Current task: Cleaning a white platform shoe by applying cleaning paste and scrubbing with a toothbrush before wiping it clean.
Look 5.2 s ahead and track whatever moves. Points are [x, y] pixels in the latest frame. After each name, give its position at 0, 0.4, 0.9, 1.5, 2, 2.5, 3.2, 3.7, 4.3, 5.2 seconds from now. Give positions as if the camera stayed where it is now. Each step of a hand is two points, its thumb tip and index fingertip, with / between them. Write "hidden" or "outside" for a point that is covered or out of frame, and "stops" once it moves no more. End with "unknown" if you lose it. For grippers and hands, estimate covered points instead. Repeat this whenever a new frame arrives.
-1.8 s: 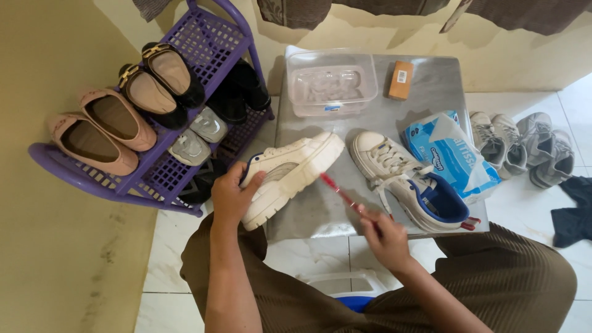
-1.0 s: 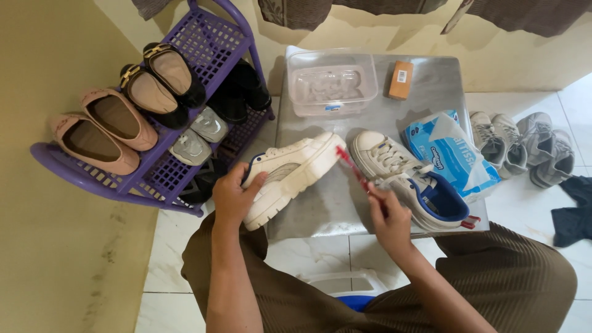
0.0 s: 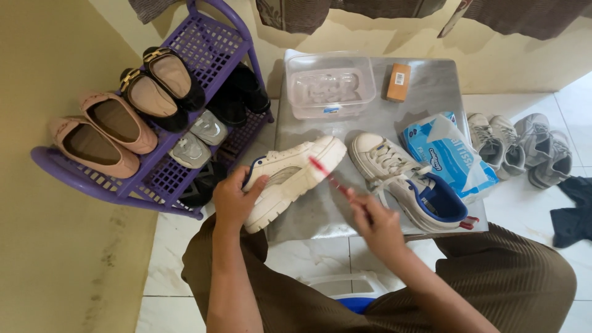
red toothbrush: [343, 190] [355, 177] [361, 174] [361, 176] [349, 182] [336, 197] [345, 188] [332, 201] [356, 179] [342, 192]
right hand: [352, 207]/[349, 203] [364, 194]/[361, 187] [370, 190]/[366, 182] [368, 192]/[367, 185] [358, 200]/[352, 192] [347, 216]/[344, 217] [358, 207]/[353, 205] [344, 221]/[341, 219] [364, 196]/[361, 191] [353, 213]/[349, 208]

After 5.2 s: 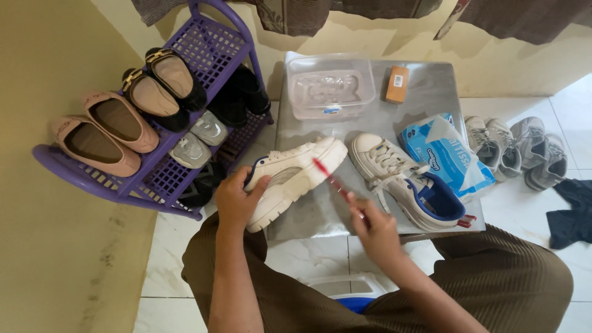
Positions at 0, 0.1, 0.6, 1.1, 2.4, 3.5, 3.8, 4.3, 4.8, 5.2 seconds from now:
red toothbrush: [341, 191] [337, 198] [345, 190] [354, 179] [353, 173] [346, 165] [344, 182] [349, 163] [355, 174] [352, 195]
left hand: [271, 178]/[255, 176] [270, 177]/[254, 174] [263, 172]/[256, 159] [262, 170]/[254, 158] [262, 177]/[254, 163] [263, 179]/[254, 170] [262, 179]/[254, 170] [268, 180]/[260, 170] stops
right hand: [353, 212]/[349, 207] [349, 217]/[346, 215] [358, 208]/[356, 209] [361, 196]/[357, 189] [360, 192]/[359, 185] [349, 180]/[348, 173] [347, 201]/[346, 193] [354, 181]/[354, 174] [362, 194]/[361, 187] [359, 215]/[358, 204]

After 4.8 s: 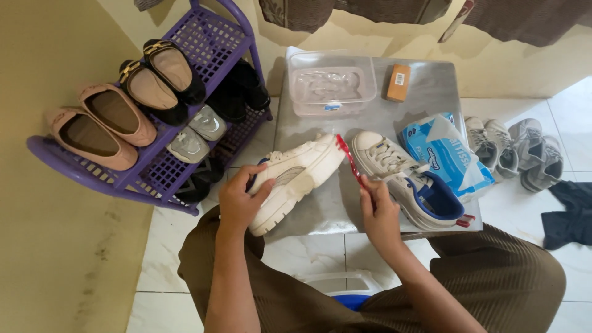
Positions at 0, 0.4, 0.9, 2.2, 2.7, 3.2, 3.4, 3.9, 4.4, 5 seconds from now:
red toothbrush: [355, 171] [352, 192] [352, 183] [354, 181] [354, 170] [360, 171] [354, 182] [349, 187] [340, 187] [338, 189]
right hand: [362, 192]/[362, 185] [358, 212]/[357, 202] [356, 203]/[356, 196] [357, 201]/[358, 194] [357, 187]/[358, 182] [364, 189]/[364, 184] [357, 202]/[357, 196] [352, 208]/[352, 205] [345, 210]/[346, 206] [348, 209]/[351, 209]

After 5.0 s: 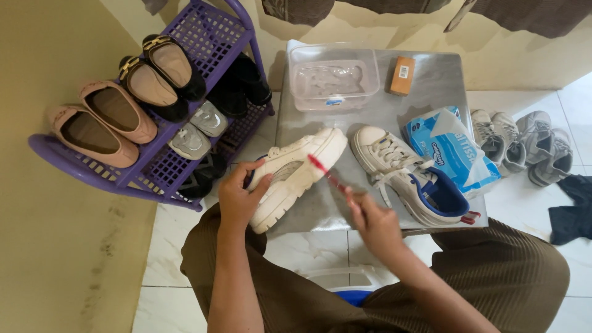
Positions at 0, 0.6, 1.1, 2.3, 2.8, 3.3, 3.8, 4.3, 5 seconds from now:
white platform sneaker with grey stripe: [292, 176] [293, 177] [293, 178] [287, 190] [290, 192] [289, 189] stops
red toothbrush: [339, 186] [355, 172] [349, 176] [343, 195] [338, 206] stops
white tissue sheet: [462, 144] [462, 144] [462, 144] [462, 144] [462, 144] [426, 118] [329, 141] [296, 182] [320, 196]
left hand: [269, 176]/[262, 166] [271, 177]/[263, 167] [271, 177]/[263, 167] [273, 196]/[256, 197] [276, 197]/[259, 202] [273, 186]/[257, 201] [266, 178]/[262, 183] [279, 194]/[261, 167] [281, 175]/[289, 178]
right hand: [350, 205]/[353, 206] [362, 186]/[361, 182] [356, 194]/[354, 184] [352, 214]/[349, 195] [462, 147]/[481, 141] [441, 126]/[447, 121] [386, 99]/[373, 101] [319, 155]/[323, 132] [358, 207]/[350, 188]

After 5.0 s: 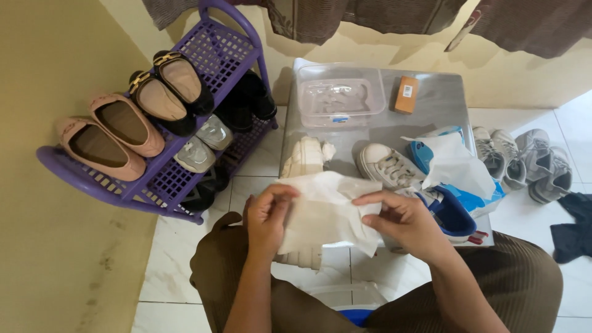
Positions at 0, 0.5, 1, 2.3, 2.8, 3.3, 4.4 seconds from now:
white tissue sheet: [328, 213] [339, 190] [346, 212] [337, 216] [328, 213] [317, 116] [332, 144]
left hand: [290, 192]/[298, 194] [307, 196]/[306, 188] [300, 198]/[294, 198] [321, 203]/[324, 207] [316, 201]/[314, 197] [275, 181]/[270, 187] [289, 186]/[283, 194]
right hand: [367, 225]/[358, 206] [378, 199]/[373, 183] [395, 186]/[396, 192] [362, 203]/[354, 215] [331, 216]/[332, 215] [323, 115]/[312, 115] [353, 140]/[330, 148]

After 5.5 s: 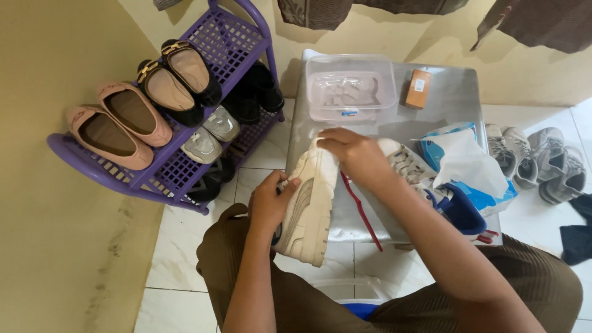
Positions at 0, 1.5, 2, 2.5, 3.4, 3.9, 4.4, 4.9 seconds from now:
white platform sneaker with grey stripe: [306, 202] [306, 199] [307, 200] [308, 199] [309, 200] [315, 200] [334, 200] [321, 179]
white tissue sheet: [320, 145] [334, 185] [327, 171] [332, 213] [334, 176] [343, 167] [385, 214] [382, 207]
left hand: [297, 180]/[291, 185] [298, 179]/[288, 185] [296, 179]/[290, 185] [298, 179]/[289, 185] [297, 179]/[290, 185] [305, 184]/[295, 188] [330, 197]/[316, 182] [311, 192]/[310, 197]
right hand: [332, 144]/[322, 145] [338, 198]/[330, 197] [323, 177]/[316, 176] [338, 212]/[324, 218] [350, 184]/[335, 181] [351, 179]/[336, 178] [398, 216]/[389, 209] [390, 215]/[396, 192]

